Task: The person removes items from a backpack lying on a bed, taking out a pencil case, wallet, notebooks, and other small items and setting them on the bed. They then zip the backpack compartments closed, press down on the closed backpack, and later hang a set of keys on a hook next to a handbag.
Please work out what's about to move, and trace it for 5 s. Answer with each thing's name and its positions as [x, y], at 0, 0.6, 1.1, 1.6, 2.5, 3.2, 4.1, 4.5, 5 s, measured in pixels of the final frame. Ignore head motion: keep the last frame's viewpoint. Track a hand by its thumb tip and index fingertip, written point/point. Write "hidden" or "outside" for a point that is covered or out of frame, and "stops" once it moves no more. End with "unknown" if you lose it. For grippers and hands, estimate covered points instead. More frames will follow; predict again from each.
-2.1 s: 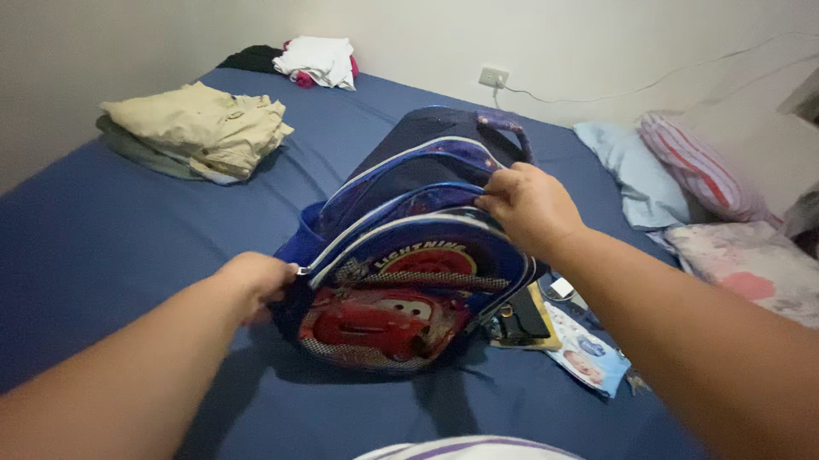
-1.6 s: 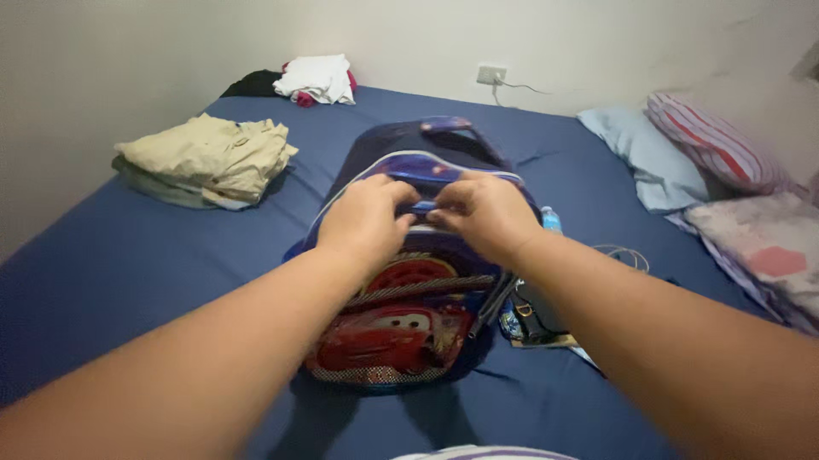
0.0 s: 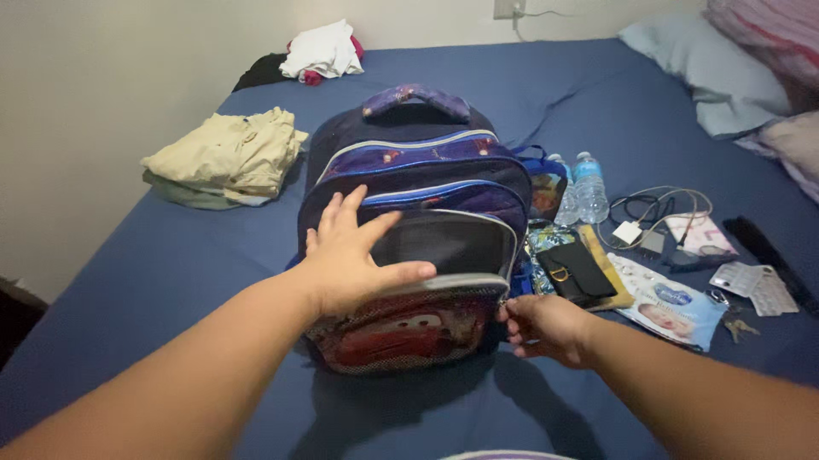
blue Lightning McQueen backpack: [415, 236] [408, 243] [405, 245] [396, 248] [376, 254] [379, 258] [376, 255] [382, 254] [394, 248]
left hand: [430, 292]/[402, 224] [442, 246]/[433, 250] [437, 230]/[425, 239] [396, 250]/[379, 255] [379, 256]/[372, 250] [345, 272]/[340, 271] [348, 236]/[355, 237] [341, 229]/[353, 241] [321, 241]/[318, 244]
right hand: [512, 305]/[506, 320] [526, 253]/[523, 269] [507, 219]/[502, 241] [491, 212]/[500, 239] [368, 216]/[400, 254] [344, 243]/[368, 265] [357, 257]/[359, 233] [367, 265]/[374, 242] [366, 258]/[376, 238]

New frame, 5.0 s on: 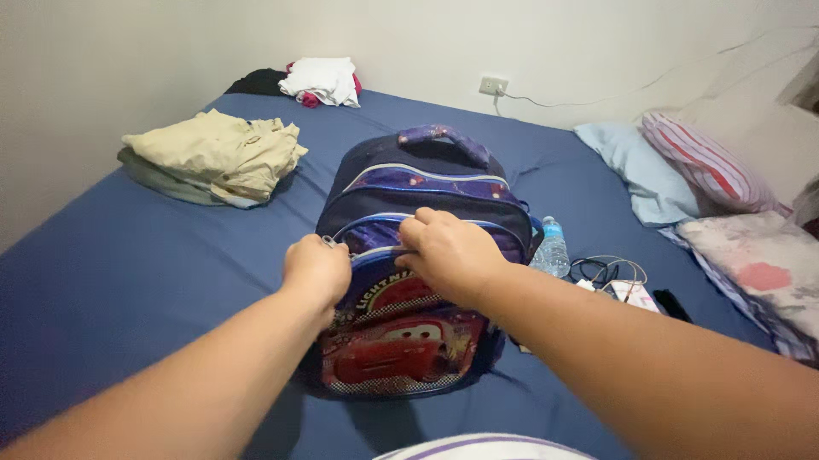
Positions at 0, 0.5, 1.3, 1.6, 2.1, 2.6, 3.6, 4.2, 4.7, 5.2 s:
blue Lightning McQueen backpack: [418, 262] [416, 261] [421, 261] [413, 268] [425, 258] [426, 276] [408, 274] [422, 312] [410, 326] [367, 335]
left hand: [343, 246]/[335, 250] [316, 275]/[300, 278] [319, 308]/[321, 322] [308, 345]/[302, 359] [337, 196]/[311, 202] [423, 186]/[380, 138] [345, 159]/[343, 175] [369, 220]/[370, 235] [323, 231]/[328, 258] [280, 265]/[270, 286]
right hand: [401, 265]/[412, 249] [401, 264]/[414, 248] [433, 251]/[446, 236] [418, 271]/[424, 252] [429, 275]/[424, 248] [461, 305]/[452, 267] [504, 253]/[521, 240] [485, 325]/[507, 297] [493, 360]/[495, 333] [442, 389]/[472, 361]

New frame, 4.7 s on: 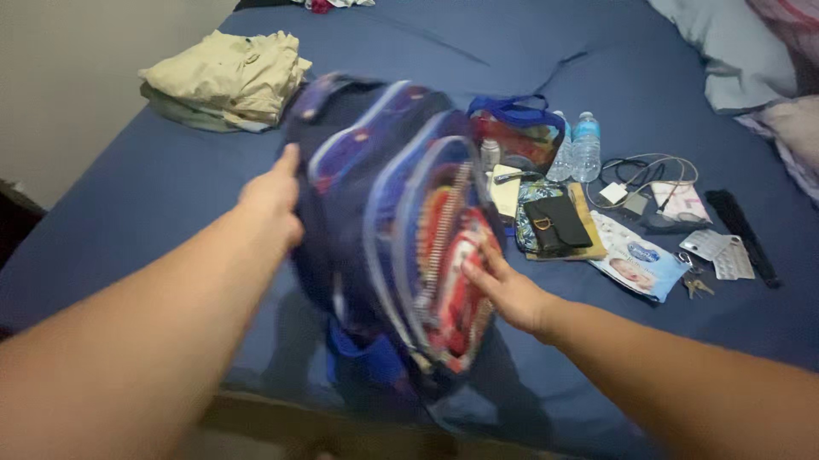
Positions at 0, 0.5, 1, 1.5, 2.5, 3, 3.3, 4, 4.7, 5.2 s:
blue Lightning McQueen backpack: [390, 236] [357, 246] [337, 251] [343, 250] [346, 250] [346, 250] [348, 252] [350, 245] [351, 249] [361, 250]
left hand: [292, 147]/[309, 175] [264, 184]/[267, 205] [299, 234]/[257, 189] [393, 270]/[372, 214] [380, 295]/[371, 248] [382, 289]/[375, 240] [401, 214]/[391, 163] [386, 236]/[386, 189] [361, 195]/[354, 160] [331, 223]/[324, 188]
right hand: [471, 266]/[486, 242] [427, 294]/[466, 269] [398, 262]/[449, 224] [391, 271]/[404, 227] [387, 290]/[405, 256] [387, 286]/[403, 247] [390, 221]/[409, 180] [382, 237]/[402, 201] [358, 219]/[380, 176] [324, 243]/[343, 203]

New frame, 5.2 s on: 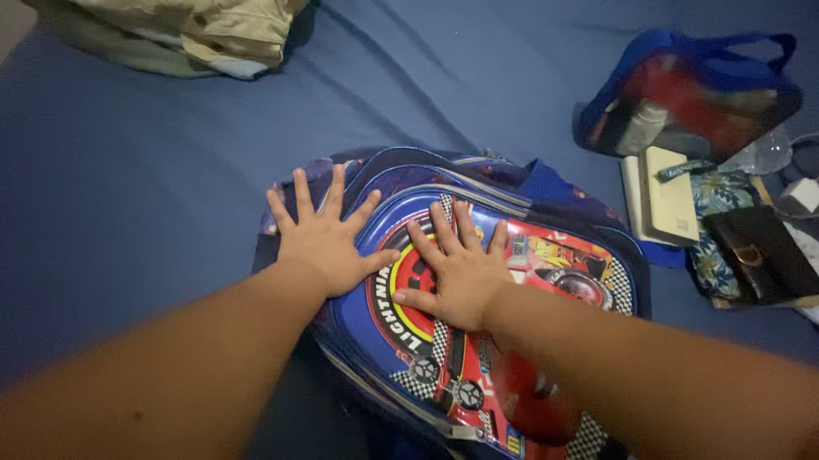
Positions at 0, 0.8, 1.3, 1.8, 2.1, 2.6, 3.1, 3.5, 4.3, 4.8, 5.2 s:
blue Lightning McQueen backpack: [454, 304] [453, 321] [447, 320] [446, 315] [452, 329] [440, 316] [436, 309] [437, 315] [428, 290] [432, 291] [450, 297]
left hand: [397, 257]/[376, 191] [421, 269]/[406, 189] [436, 350]/[430, 271] [435, 346]/[429, 271] [479, 362]/[462, 272] [510, 402]/[502, 313] [499, 377]/[498, 305] [509, 368]/[505, 280] [509, 308]/[503, 237] [506, 299]/[500, 228] [431, 249]/[404, 160]
right hand: [395, 298]/[414, 220] [401, 328]/[421, 229] [422, 403]/[435, 304] [425, 398]/[435, 305] [463, 380]/[488, 285] [496, 402]/[536, 316] [494, 387]/[529, 310] [504, 384]/[544, 297] [522, 357]/[547, 240] [523, 352]/[548, 230] [465, 316]/[457, 187]

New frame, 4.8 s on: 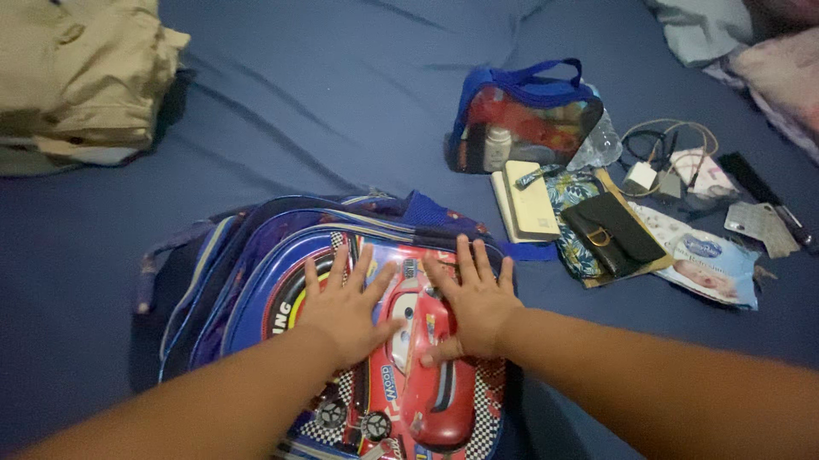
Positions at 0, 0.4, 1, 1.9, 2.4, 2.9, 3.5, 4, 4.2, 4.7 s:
blue Lightning McQueen backpack: [333, 335] [348, 337] [348, 328] [350, 347] [351, 335] [342, 353] [327, 359] [322, 352] [321, 356] [338, 338]
left hand: [404, 326]/[390, 260] [322, 295]/[281, 216] [316, 317]/[280, 244] [281, 350]/[233, 291] [300, 355]/[240, 290] [337, 403]/[291, 319] outside/[371, 385] outside/[372, 382] outside/[375, 393] [469, 390]/[478, 278]
right hand: [426, 373]/[430, 253] [363, 352]/[337, 231] unknown

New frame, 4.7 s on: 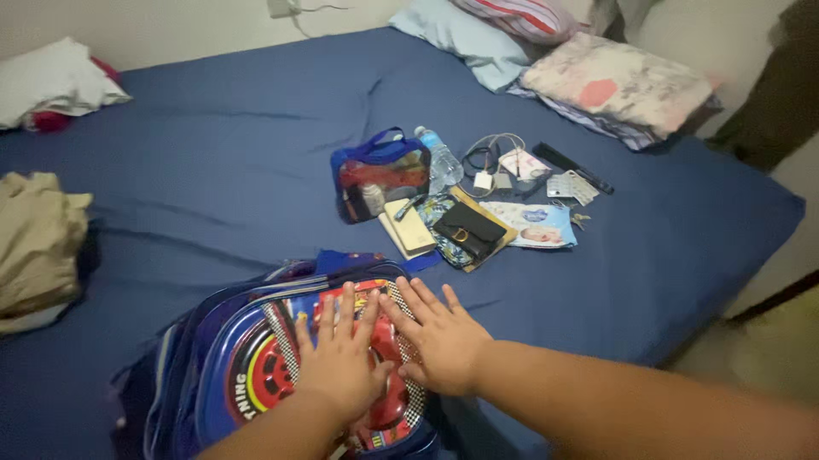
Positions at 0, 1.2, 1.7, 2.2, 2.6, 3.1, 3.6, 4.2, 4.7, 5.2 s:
blue Lightning McQueen backpack: [288, 368] [282, 361] [287, 353] [289, 367] [290, 376] [292, 366] [295, 364] [292, 360] [296, 367] [307, 385]
left hand: [393, 367]/[372, 291] [360, 393]/[348, 329] [343, 400]/[325, 317] [353, 456]/[306, 386] [350, 457]/[295, 395] [343, 413]/[286, 365] [319, 357]/[279, 287] [309, 367]/[283, 300] [324, 373]/[279, 297] [343, 412]/[260, 378]
right hand: [406, 375]/[385, 295] [410, 376]/[376, 306] [385, 388]/[344, 302] outside/[358, 367] outside/[368, 381] [347, 424]/[347, 363] [371, 356]/[338, 275] [371, 355]/[340, 283] [362, 363]/[332, 279] [387, 396]/[399, 315]

